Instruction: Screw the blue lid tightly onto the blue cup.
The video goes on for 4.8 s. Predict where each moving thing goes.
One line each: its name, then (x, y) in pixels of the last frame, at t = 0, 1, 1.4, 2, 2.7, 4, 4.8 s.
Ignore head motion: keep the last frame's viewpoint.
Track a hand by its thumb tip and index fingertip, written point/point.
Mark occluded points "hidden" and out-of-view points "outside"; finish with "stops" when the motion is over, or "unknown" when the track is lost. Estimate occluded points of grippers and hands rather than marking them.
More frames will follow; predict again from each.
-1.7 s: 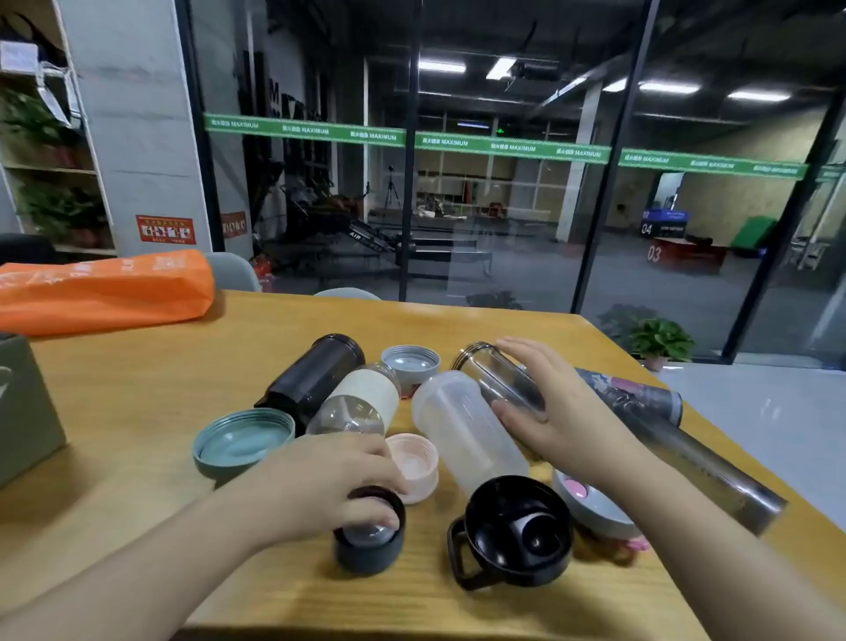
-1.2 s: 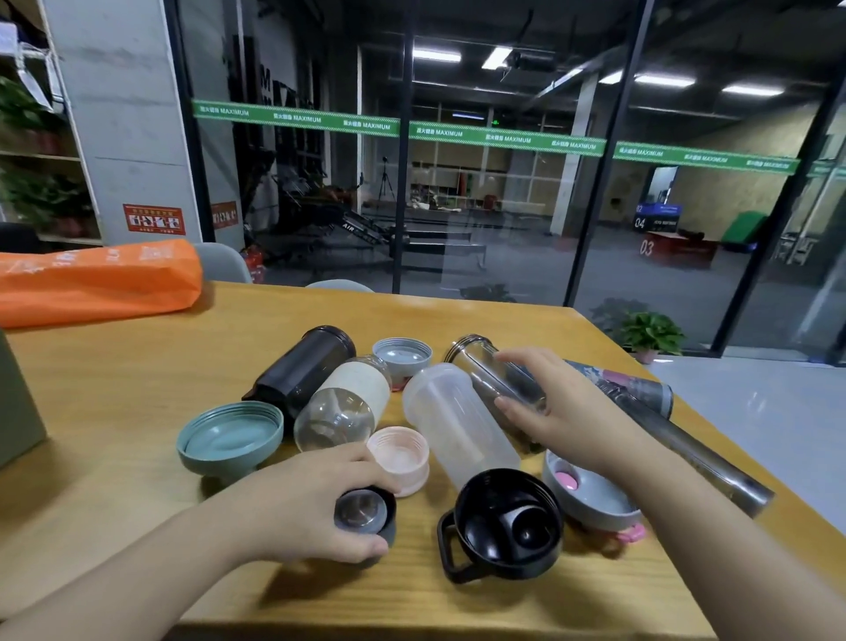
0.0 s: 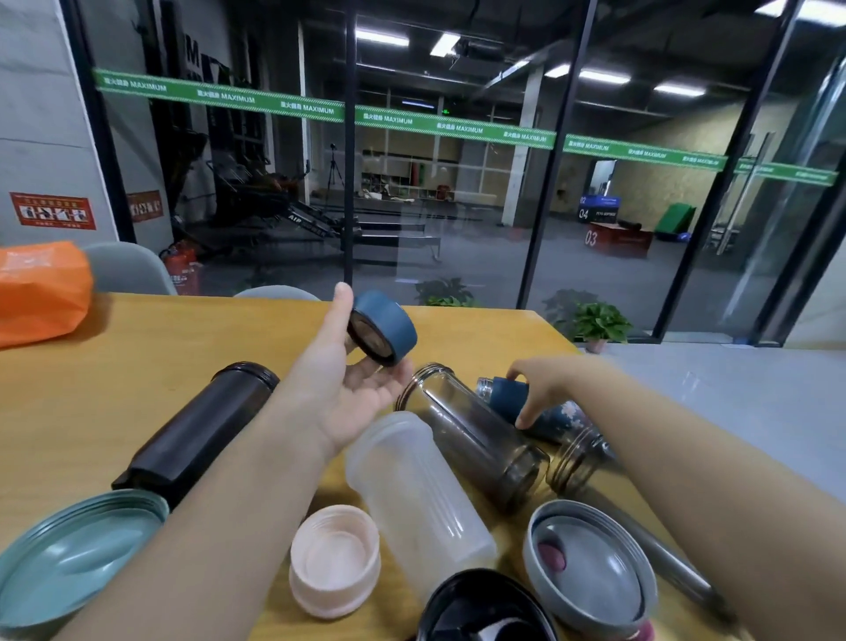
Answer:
blue lid: (381, 328) (331, 298) (326, 270) (370, 292) (373, 319) (398, 317) (402, 326)
blue patterned thermos cup: (545, 411) (470, 279) (431, 262) (435, 275) (441, 297) (453, 308) (461, 316)
left hand: (354, 285)/(385, 327) (311, 262)/(326, 297) (318, 249)/(312, 266) (387, 314)/(376, 267) (402, 288)/(379, 304) (405, 281)/(403, 326) (405, 265)/(394, 273)
right hand: (517, 425)/(508, 375) (487, 321)/(475, 248) (460, 326)/(457, 222) (458, 343)/(438, 243) (454, 363)/(419, 280) (451, 348)/(418, 260) (448, 362)/(415, 275)

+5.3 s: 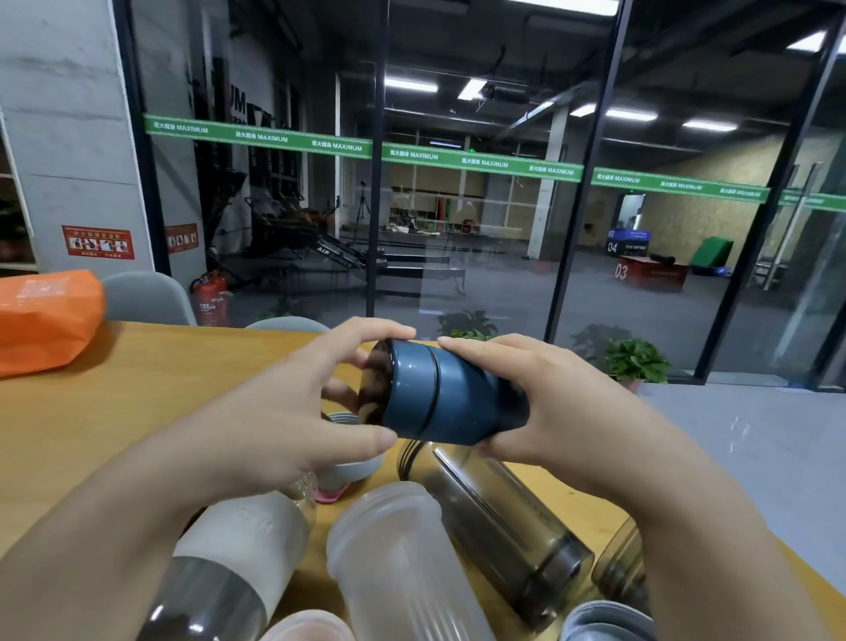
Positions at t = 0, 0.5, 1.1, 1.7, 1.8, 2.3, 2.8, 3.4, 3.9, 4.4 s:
blue lid: (402, 389) (403, 390) (401, 392) (385, 388) (380, 387) (372, 396) (411, 344) (466, 257) (507, 291) (509, 292)
blue patterned thermos cup: (478, 397) (475, 400) (475, 400) (466, 406) (465, 404) (461, 413) (499, 377) (485, 358) (502, 379) (504, 380)
left hand: (403, 454)/(427, 331) (407, 352)/(397, 374) (407, 450)/(438, 329) (431, 402)/(406, 363) (412, 422)/(407, 352) (400, 449)/(415, 332) (371, 441)/(387, 319) (350, 440)/(364, 376) (346, 447)/(350, 392) (347, 452)/(347, 398)
right hand: (467, 439)/(424, 333) (464, 446)/(422, 335) (461, 444)/(421, 336) (453, 455)/(408, 342) (451, 454)/(406, 343) (448, 461)/(400, 352) (479, 428)/(451, 305) (460, 336)/(500, 277) (483, 348)/(534, 315) (486, 349)/(535, 319)

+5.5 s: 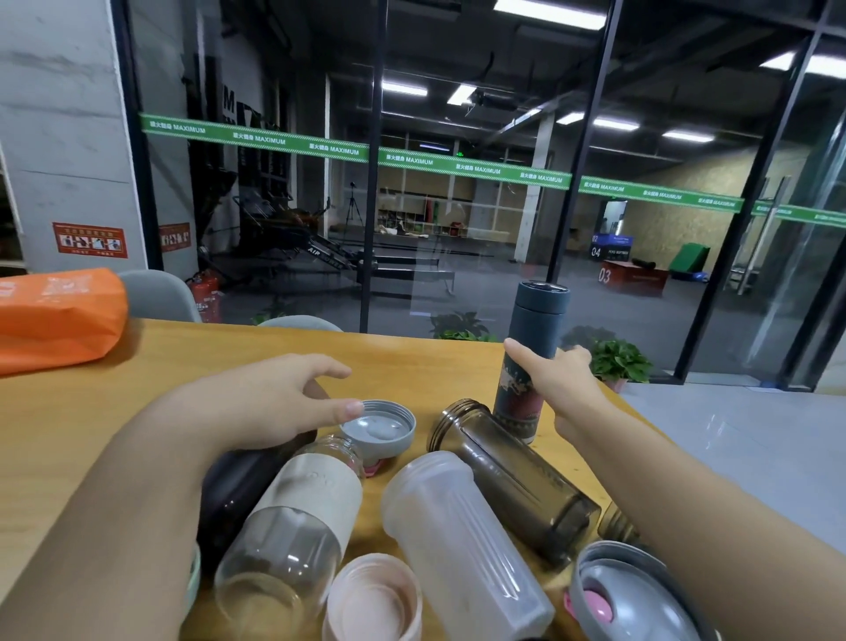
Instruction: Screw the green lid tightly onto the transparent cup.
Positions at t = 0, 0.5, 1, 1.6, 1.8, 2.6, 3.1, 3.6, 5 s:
blue patterned thermos cup: (526, 371) (560, 326) stops
green shaker lid: (193, 578) (193, 578) (193, 578) (193, 578) (145, 610) (134, 599) (249, 436) (377, 308) (428, 295)
frosted transparent cup: (463, 547) (463, 547) (453, 557) (455, 557) (455, 557) (462, 520) (485, 425) (526, 383) (494, 370)
left hand: (368, 402)/(360, 369) (337, 442)/(333, 377) outside/(248, 441) outside/(221, 450) (209, 633)/(200, 459) (198, 607)/(215, 437) (273, 366)/(302, 321) (340, 270)/(356, 291) (440, 283)/(446, 314)
right hand: (508, 338)/(562, 343) (419, 452)/(483, 378) (393, 531)/(445, 428) (396, 542)/(452, 440) (395, 550)/(453, 438) (408, 507)/(457, 416) (452, 398)/(491, 335) (493, 359)/(532, 303) (447, 373)/(491, 292)

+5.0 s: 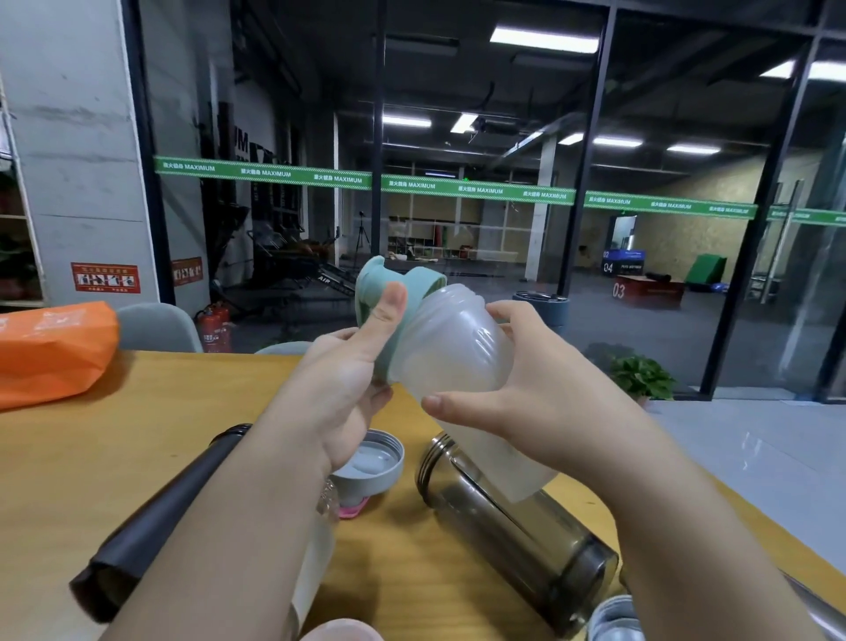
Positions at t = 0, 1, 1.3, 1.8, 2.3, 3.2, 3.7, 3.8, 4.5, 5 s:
green shaker lid: (393, 307) (381, 320) (371, 321) (358, 302) (357, 311) (313, 327) (300, 322) (302, 322) (303, 326) (306, 327)
frosted transparent cup: (473, 390) (446, 376) (462, 407) (478, 423) (458, 410) (427, 360) (425, 345) stops
left hand: (405, 291)/(422, 328) (430, 325)/(408, 310) (419, 355)/(409, 302) (384, 362)/(410, 278) (402, 300)/(426, 321) (355, 295)/(373, 317) (343, 288)/(356, 305) (345, 288)/(359, 305) (348, 290)/(370, 308) (344, 287)/(366, 311)
right hand: (414, 396)/(470, 300) (418, 432)/(437, 318) (407, 427)/(435, 327) (461, 395)/(434, 309) (409, 399)/(441, 287) (458, 380)/(474, 309) (488, 333)/(480, 336) (501, 310)/(484, 344) (464, 419)/(483, 319) (495, 319)/(482, 372)

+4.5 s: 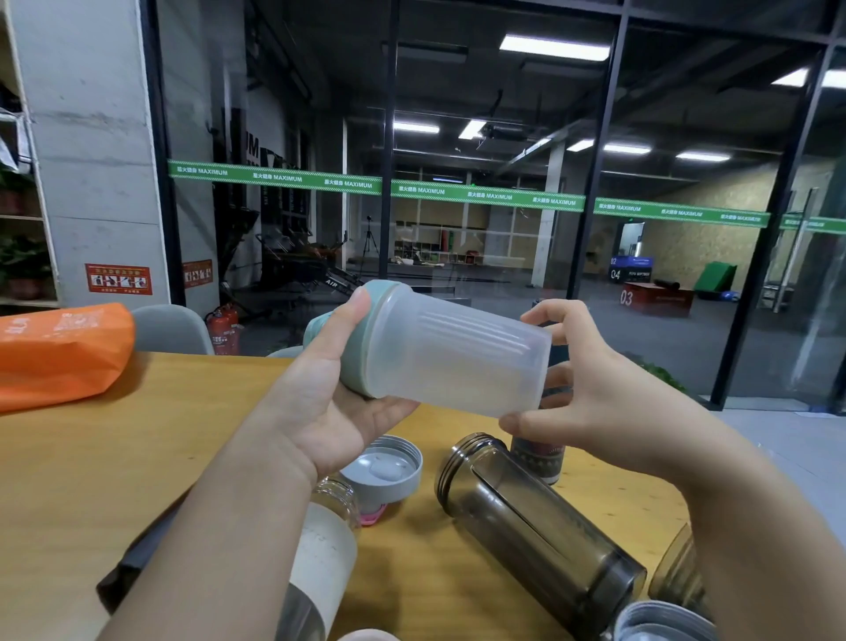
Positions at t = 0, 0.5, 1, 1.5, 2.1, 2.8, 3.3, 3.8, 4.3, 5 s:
green shaker lid: (357, 336) (357, 337) (356, 336) (360, 338) (361, 337) (361, 336) (354, 333) (358, 331) (348, 322) (374, 300)
frosted transparent cup: (460, 354) (460, 355) (457, 352) (460, 358) (460, 362) (459, 362) (452, 356) (459, 354) (444, 369) (418, 407)
left hand: (378, 296)/(395, 314) (372, 294)/(391, 317) (369, 293)/(388, 322) (373, 297)/(399, 333) (378, 300)/(398, 327) (376, 293)/(406, 323) (373, 290)/(397, 321) (376, 291)/(406, 319) (374, 293)/(395, 318) (430, 328)/(422, 300)
right hand: (494, 428)/(513, 328) (532, 328)/(510, 381) (488, 423)/(513, 326) (530, 343)/(517, 372) (486, 441)/(507, 316) (539, 336)/(523, 391) (474, 429)/(500, 311) (524, 342)/(520, 356) (482, 381)/(483, 376) (372, 408)/(412, 307)

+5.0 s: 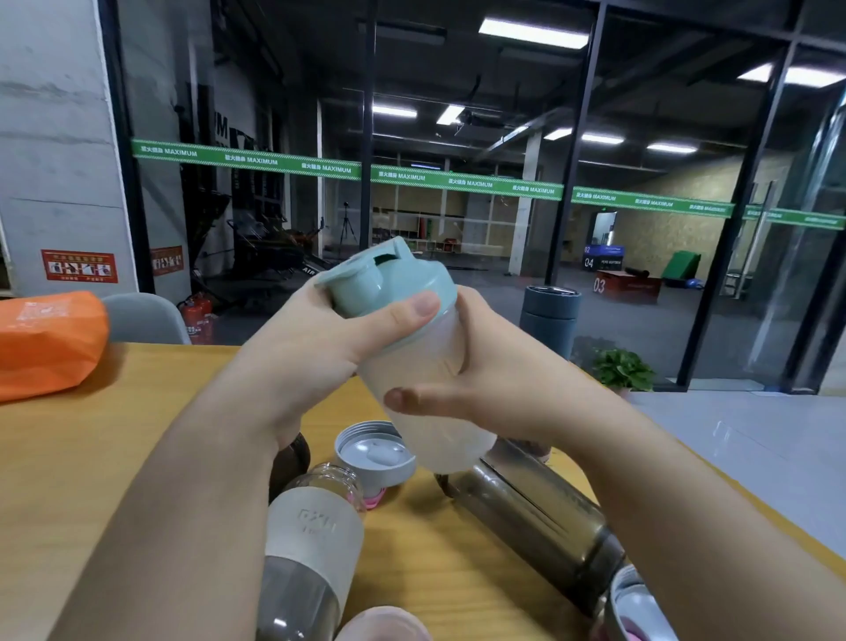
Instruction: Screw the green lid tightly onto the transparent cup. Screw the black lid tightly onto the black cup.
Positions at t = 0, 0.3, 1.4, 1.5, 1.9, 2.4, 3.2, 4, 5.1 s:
green shaker lid: (393, 284) (378, 274) (438, 345) (443, 347) (444, 348) (444, 348) (444, 348) hidden hidden
frosted transparent cup: (431, 390) (425, 335) (432, 407) (436, 409) (438, 408) (438, 408) (438, 408) hidden hidden
black cup: (288, 463) (288, 463) (288, 463) (288, 463) (234, 503) (232, 492) (347, 356) (478, 387) (456, 387)
black lid with handle: hidden hidden hidden hidden hidden hidden outside outside (590, 325)
left hand: (449, 311)/(433, 285) (417, 308)/(358, 288) (312, 367)/(303, 357) (298, 376)/(286, 365) (294, 475)/(266, 404) (262, 494)/(262, 399) (356, 371)/(347, 240) (481, 394)/(460, 241) (470, 369)/(442, 253)
right hand: (385, 392)/(418, 292) (375, 355)/(418, 264) (419, 399)/(439, 376) (421, 402)/(444, 377) (429, 398)/(461, 376) (469, 393)/(500, 359) outside/(453, 549) outside (605, 332)/(623, 309)

